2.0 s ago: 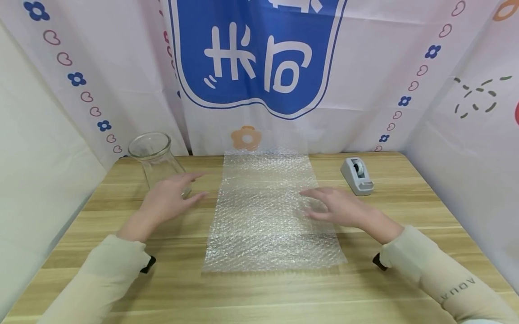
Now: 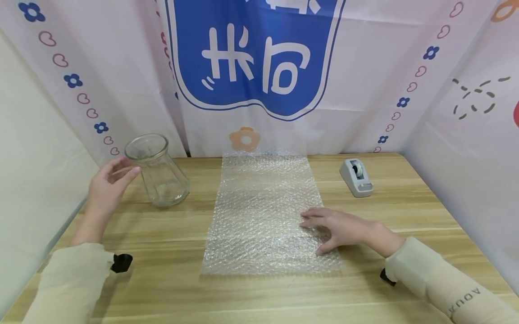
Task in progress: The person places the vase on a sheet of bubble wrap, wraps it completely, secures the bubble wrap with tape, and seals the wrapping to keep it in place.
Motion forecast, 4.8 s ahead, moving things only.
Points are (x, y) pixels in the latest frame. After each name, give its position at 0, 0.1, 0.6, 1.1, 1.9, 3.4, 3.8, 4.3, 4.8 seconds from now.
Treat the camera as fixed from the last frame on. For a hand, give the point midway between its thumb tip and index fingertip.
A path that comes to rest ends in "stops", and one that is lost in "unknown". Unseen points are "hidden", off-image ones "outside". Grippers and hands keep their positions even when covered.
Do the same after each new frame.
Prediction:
clear glass vase: (158, 171) (158, 171) (159, 172) (158, 172) (161, 172) (168, 175) (179, 180) (191, 185) (209, 195)
left hand: (126, 162) (127, 160) (144, 153) (149, 150) (152, 149) (157, 153) (165, 158) (175, 161) (192, 169)

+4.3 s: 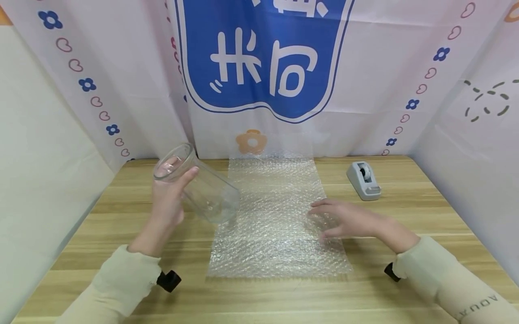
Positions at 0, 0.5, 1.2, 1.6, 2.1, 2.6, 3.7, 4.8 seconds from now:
clear glass vase: (199, 186) (216, 196) (236, 201) (252, 209) (256, 213) (272, 216) (284, 223) (287, 223)
left hand: (183, 162) (199, 170) (217, 175) (231, 180) (230, 180) (229, 188) (240, 215) (249, 216)
right hand: (307, 225) (300, 218) (277, 216) (273, 213) (271, 214) (290, 206) (300, 208) (302, 207)

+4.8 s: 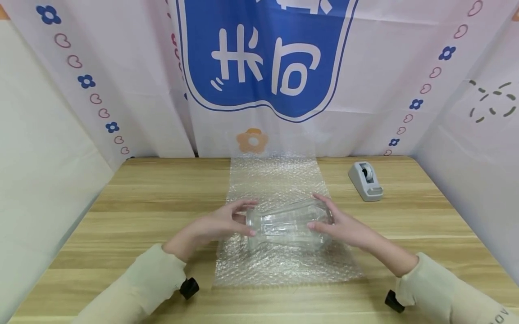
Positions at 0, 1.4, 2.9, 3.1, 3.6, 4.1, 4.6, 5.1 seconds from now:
clear glass vase: (288, 223) (289, 224) (290, 224) (290, 224) (289, 223) (285, 220) (284, 217) (283, 214)
bubble wrap sheet: (280, 217) (280, 217) (279, 209) (279, 208) (278, 206) (278, 204) stops
left hand: (250, 216) (272, 219) (276, 237) (272, 237) (271, 226) (270, 220) (270, 213) (266, 208)
right hand: (303, 207) (307, 247) (324, 238) (324, 238) (318, 231) (290, 222) (287, 214) (286, 207)

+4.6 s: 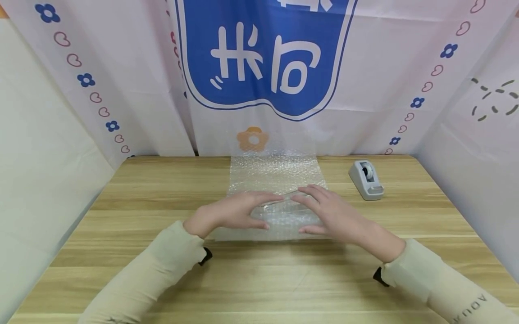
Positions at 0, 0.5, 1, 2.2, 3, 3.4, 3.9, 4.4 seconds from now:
clear glass vase: (284, 216) (283, 213) (283, 212) (281, 210) (283, 212) (283, 207) stops
left hand: (270, 213) (266, 207) (273, 203) (272, 199) (275, 198) (273, 192) (281, 207) (279, 207)
right hand: (287, 213) (286, 206) (286, 203) (284, 200) (286, 200) (286, 194) stops

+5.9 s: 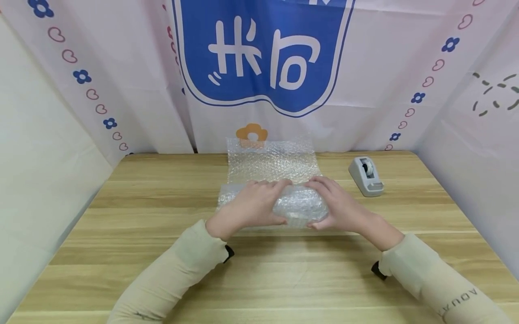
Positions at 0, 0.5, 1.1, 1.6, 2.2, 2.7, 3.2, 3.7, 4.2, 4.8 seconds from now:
left hand: (283, 203) (276, 206) (268, 206) (270, 203) (273, 204) (272, 204) (269, 204) (269, 206) (268, 203) (263, 198)

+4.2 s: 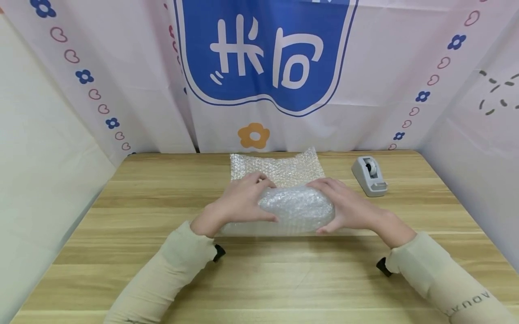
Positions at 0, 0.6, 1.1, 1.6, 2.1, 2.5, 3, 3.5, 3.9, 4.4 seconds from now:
left hand: (271, 204) (266, 198) (263, 192) (260, 192) (260, 191) (263, 188) (267, 199) (266, 200) (267, 197) (267, 202)
right hand: (305, 208) (304, 202) (303, 196) (301, 193) (301, 190) (300, 188) (300, 185) (302, 202) (303, 202) (301, 197)

